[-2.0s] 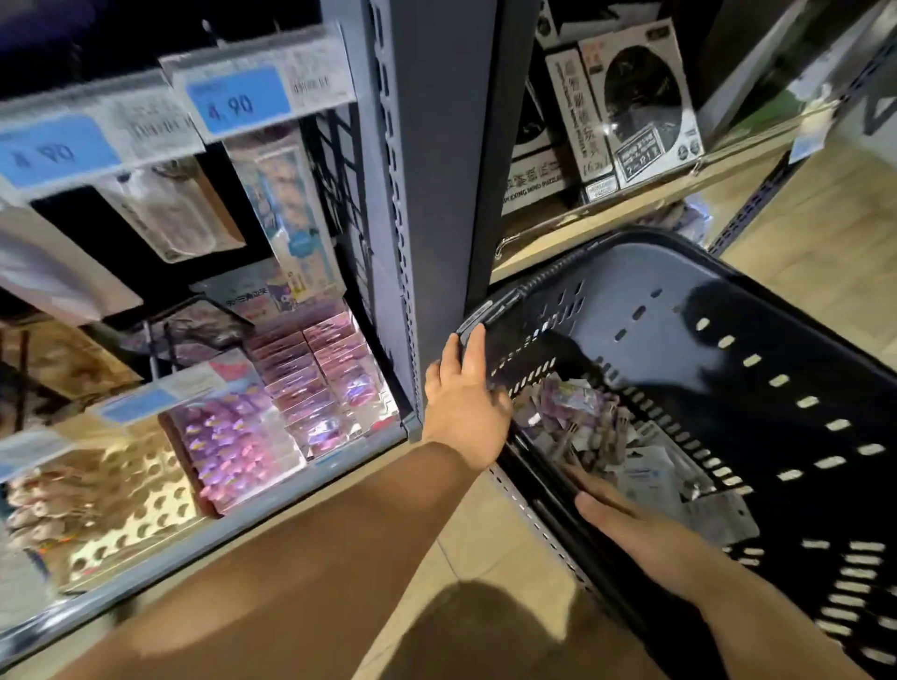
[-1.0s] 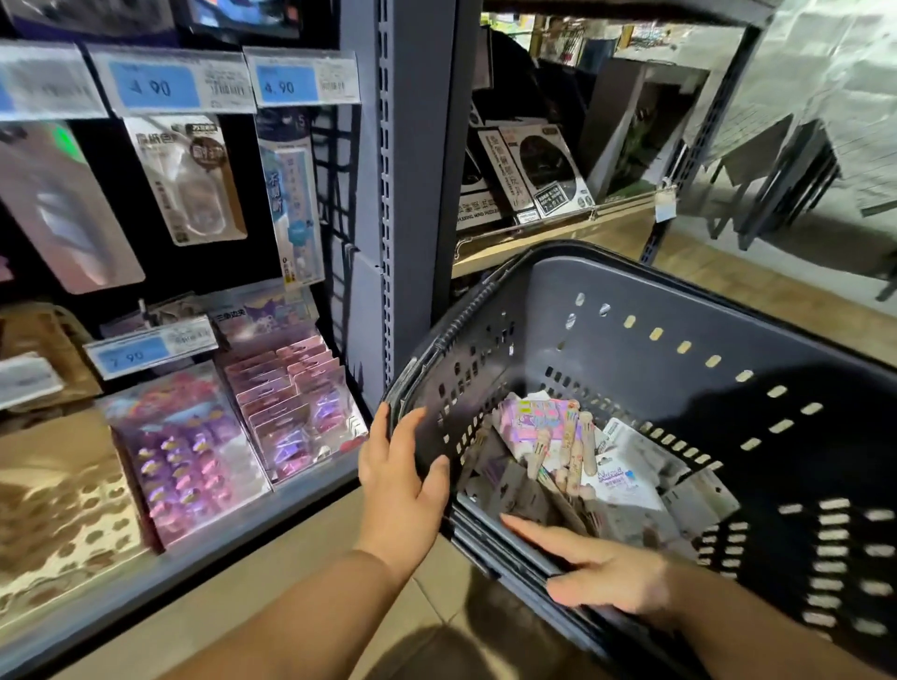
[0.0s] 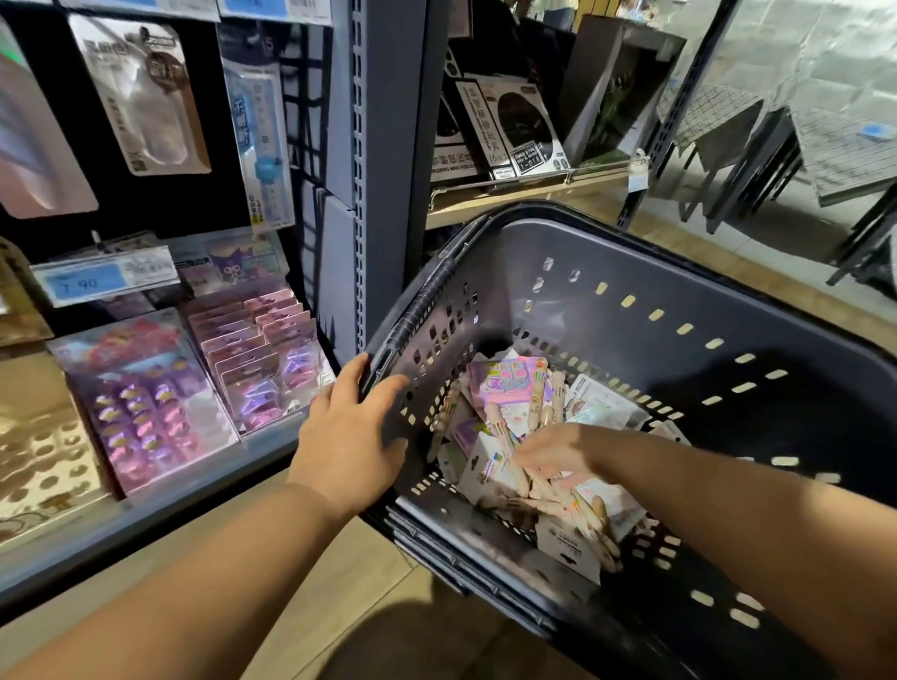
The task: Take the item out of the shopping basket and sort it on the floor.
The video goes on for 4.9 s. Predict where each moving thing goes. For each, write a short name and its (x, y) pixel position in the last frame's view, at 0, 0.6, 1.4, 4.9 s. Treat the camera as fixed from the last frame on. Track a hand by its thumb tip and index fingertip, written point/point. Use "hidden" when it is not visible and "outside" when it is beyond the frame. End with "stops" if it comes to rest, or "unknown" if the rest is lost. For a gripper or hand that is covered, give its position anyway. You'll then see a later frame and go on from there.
black plastic shopping basket: (631, 428) (566, 375) (571, 379) (540, 373)
right hand: (511, 457)/(517, 450) (485, 443)/(543, 413) (509, 461)/(527, 430) (504, 408)/(520, 412)

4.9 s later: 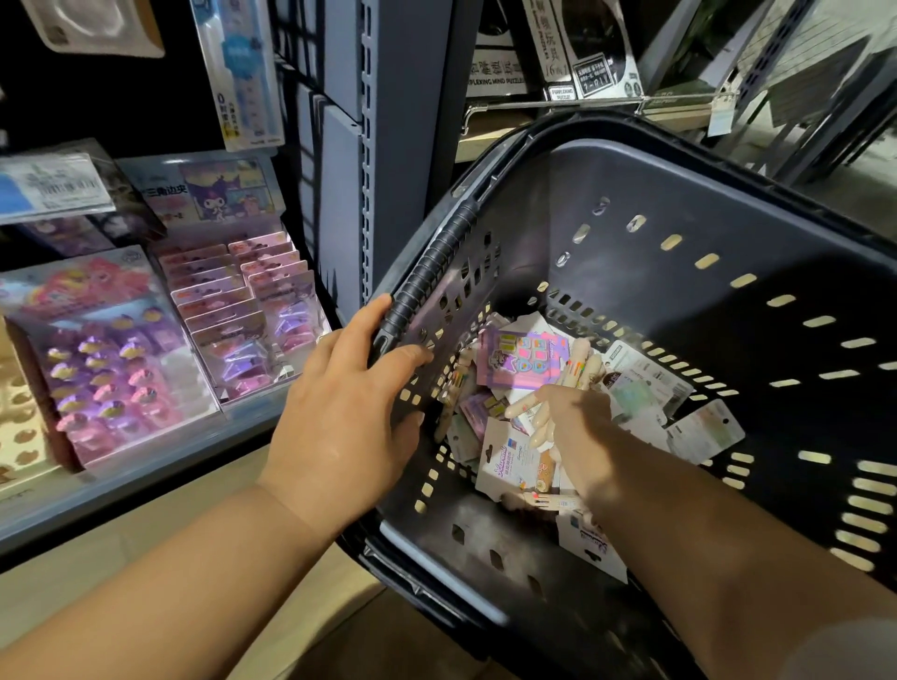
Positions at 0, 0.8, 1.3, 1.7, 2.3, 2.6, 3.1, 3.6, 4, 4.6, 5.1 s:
black plastic shopping basket: (638, 393) (669, 445) stops
bunch of cream multicolor pens: (561, 407) (545, 358) (539, 342) (515, 331) (517, 330) (508, 318) (482, 328) (506, 331) (513, 347) (512, 346) (516, 354)
single cream multicolor pen: hidden hidden hidden hidden hidden hidden (597, 486) (597, 486) (597, 486) (590, 493) (603, 525)
left hand: (411, 435)/(420, 364) (459, 426)/(423, 358) (529, 433)/(474, 346) (521, 416)/(486, 354) (526, 447)/(525, 344) (527, 407)/(513, 389) (483, 399)/(455, 390) (494, 402)/(471, 384) (487, 406)/(454, 384) (486, 413)/(453, 384) (482, 412)/(448, 392)
right hand: (535, 396)/(552, 400) (495, 364)/(501, 358) (488, 354)/(481, 347) (458, 354)/(444, 329) (460, 381)/(434, 326) (445, 369)/(426, 354) (535, 356)/(517, 349) (606, 488)/(636, 409) (612, 511)/(632, 456) (613, 531)/(600, 475) (635, 520)/(631, 493)

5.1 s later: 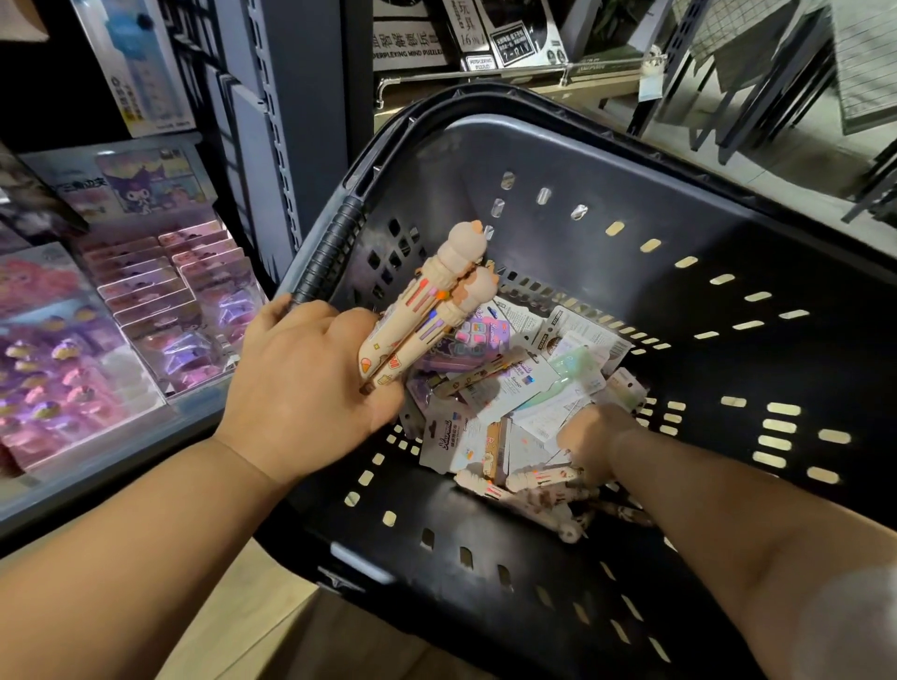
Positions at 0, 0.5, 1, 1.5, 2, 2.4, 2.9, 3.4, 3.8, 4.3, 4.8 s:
bunch of cream multicolor pens: (423, 315) (420, 333) (375, 338) (333, 377) (301, 321) (262, 316) (143, 348) hidden outside outside outside
single cream multicolor pen: (547, 478) (543, 469) (557, 451) (576, 355) (553, 298) (548, 289) (464, 294) outside outside outside outside
pink stationery pack with white back: hidden hidden (622, 505) (619, 453) (564, 394) (553, 403) (461, 424) (102, 519) outside outside outside
pink stationery pack with white back: hidden hidden hidden hidden (537, 341) (513, 465) (437, 480) (103, 610) outside outside outside
left hand: (393, 372)/(362, 358) (387, 387)/(359, 366) (385, 408)/(357, 380) (364, 434)/(348, 402) (363, 402)/(328, 384) (352, 407)/(325, 388) (288, 405)/(264, 381) outside outside outside outside
right hand: (577, 471)/(575, 447) (583, 477)/(563, 444) (581, 502)/(581, 438) (566, 428)/(593, 391) (547, 366)/(556, 342) (537, 369)/(548, 337) (462, 376)/(463, 356) (78, 432)/(42, 378) outside outside outside

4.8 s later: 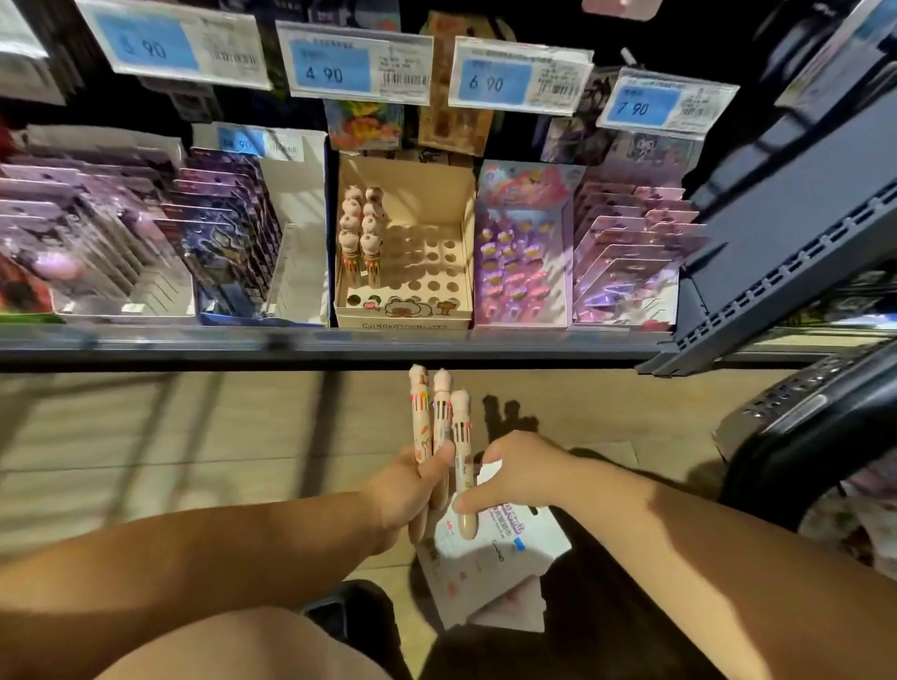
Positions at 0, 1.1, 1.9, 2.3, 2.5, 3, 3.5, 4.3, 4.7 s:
bunch of cream multicolor pens: (430, 442) (406, 425) (360, 441) (359, 460) (350, 517) stops
single cream multicolor pen: (464, 463) (439, 475) (390, 515) stops
pink stationery pack with white back: (493, 554) (472, 553) (480, 495) (470, 471) (469, 462) (460, 444) (451, 423) (469, 419) (463, 461)
pink stationery pack with white back: (505, 603) (507, 592) (481, 540) (464, 514) (457, 503) (434, 478) (411, 443) (401, 431) (415, 409)
left hand: (448, 441)/(446, 483) (445, 483)/(443, 475) (382, 492)/(359, 488) (379, 495)/(334, 479) (377, 490)/(333, 476) (411, 424)/(428, 435) (426, 413)/(416, 405) (412, 408)/(390, 394) (427, 418)/(413, 403)
right hand: (447, 507)/(479, 486) (439, 518)/(482, 491) (483, 465)/(491, 453) (489, 449)/(494, 442) (494, 444)/(496, 441) (485, 435)/(488, 427) (427, 501)/(455, 407) (503, 398)/(492, 411) (490, 408)/(496, 429)

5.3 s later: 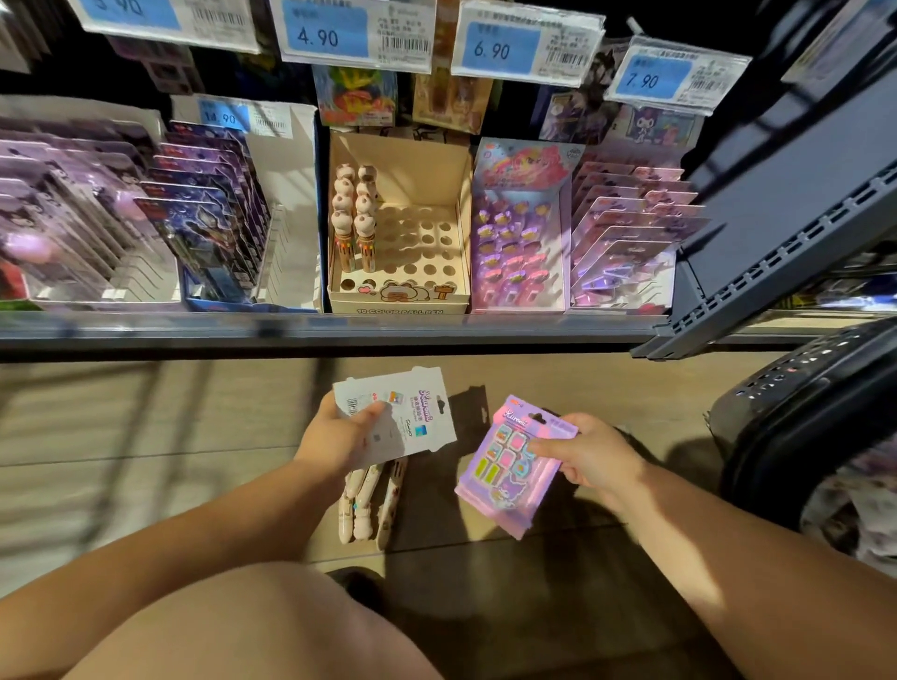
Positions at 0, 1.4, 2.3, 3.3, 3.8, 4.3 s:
black plastic shopping basket: (813, 442) (813, 442) (813, 442) outside outside outside
pink stationery pack with white back: (514, 464) (491, 477) (491, 496) stops
pink stationery pack with white back: (397, 415) (475, 442) (467, 446) hidden hidden hidden
left hand: (377, 399)/(362, 387) (455, 442)/(455, 427) (462, 467)/(447, 472) outside (855, 415)/outside (892, 425)/outside
right hand: (530, 448)/(540, 445) (497, 434)/(480, 435) (526, 437)/(513, 427) outside unknown

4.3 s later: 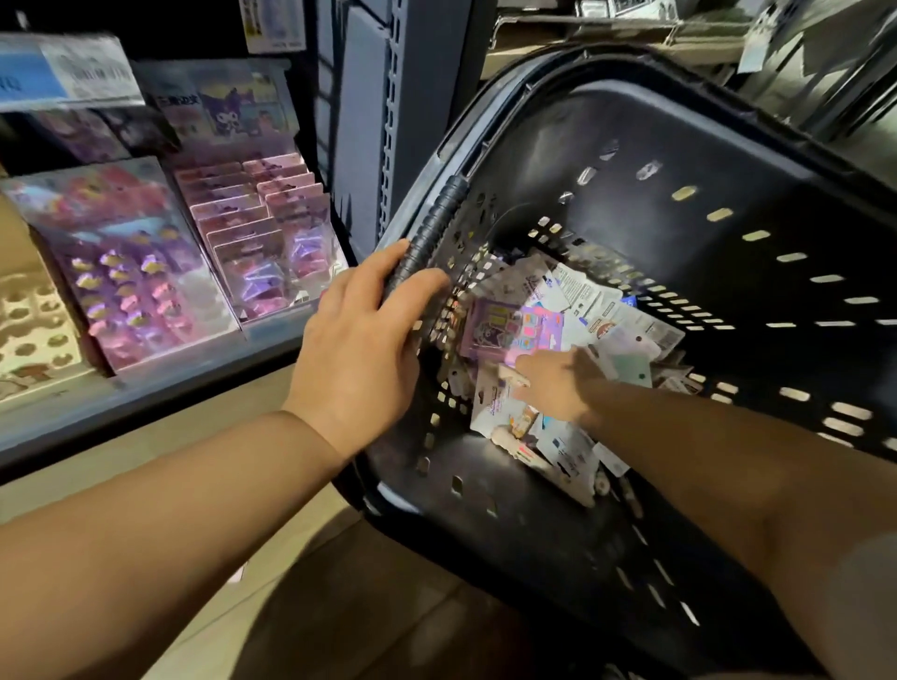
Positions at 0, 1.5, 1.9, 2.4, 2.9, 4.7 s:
black plastic shopping basket: (624, 351) (638, 362) (638, 370) (630, 361) stops
bunch of cream and brown multicolor pens: (519, 428) (546, 457) (536, 427) (499, 342) (393, 311) (332, 334)
bunch of pink and purple stationery packs: (513, 334) (513, 334) (513, 334) hidden hidden (545, 401)
left hand: (403, 346)/(438, 271) (402, 356)/(434, 279) (440, 356)/(435, 285) (489, 316)/(458, 299) (473, 273)/(474, 269) (408, 300)/(369, 274)
right hand: (525, 382)/(533, 381) (537, 480)/(561, 464) (527, 458)/(534, 449) (496, 382)/(459, 369) (414, 401)/(411, 401) (548, 400)/(571, 376)

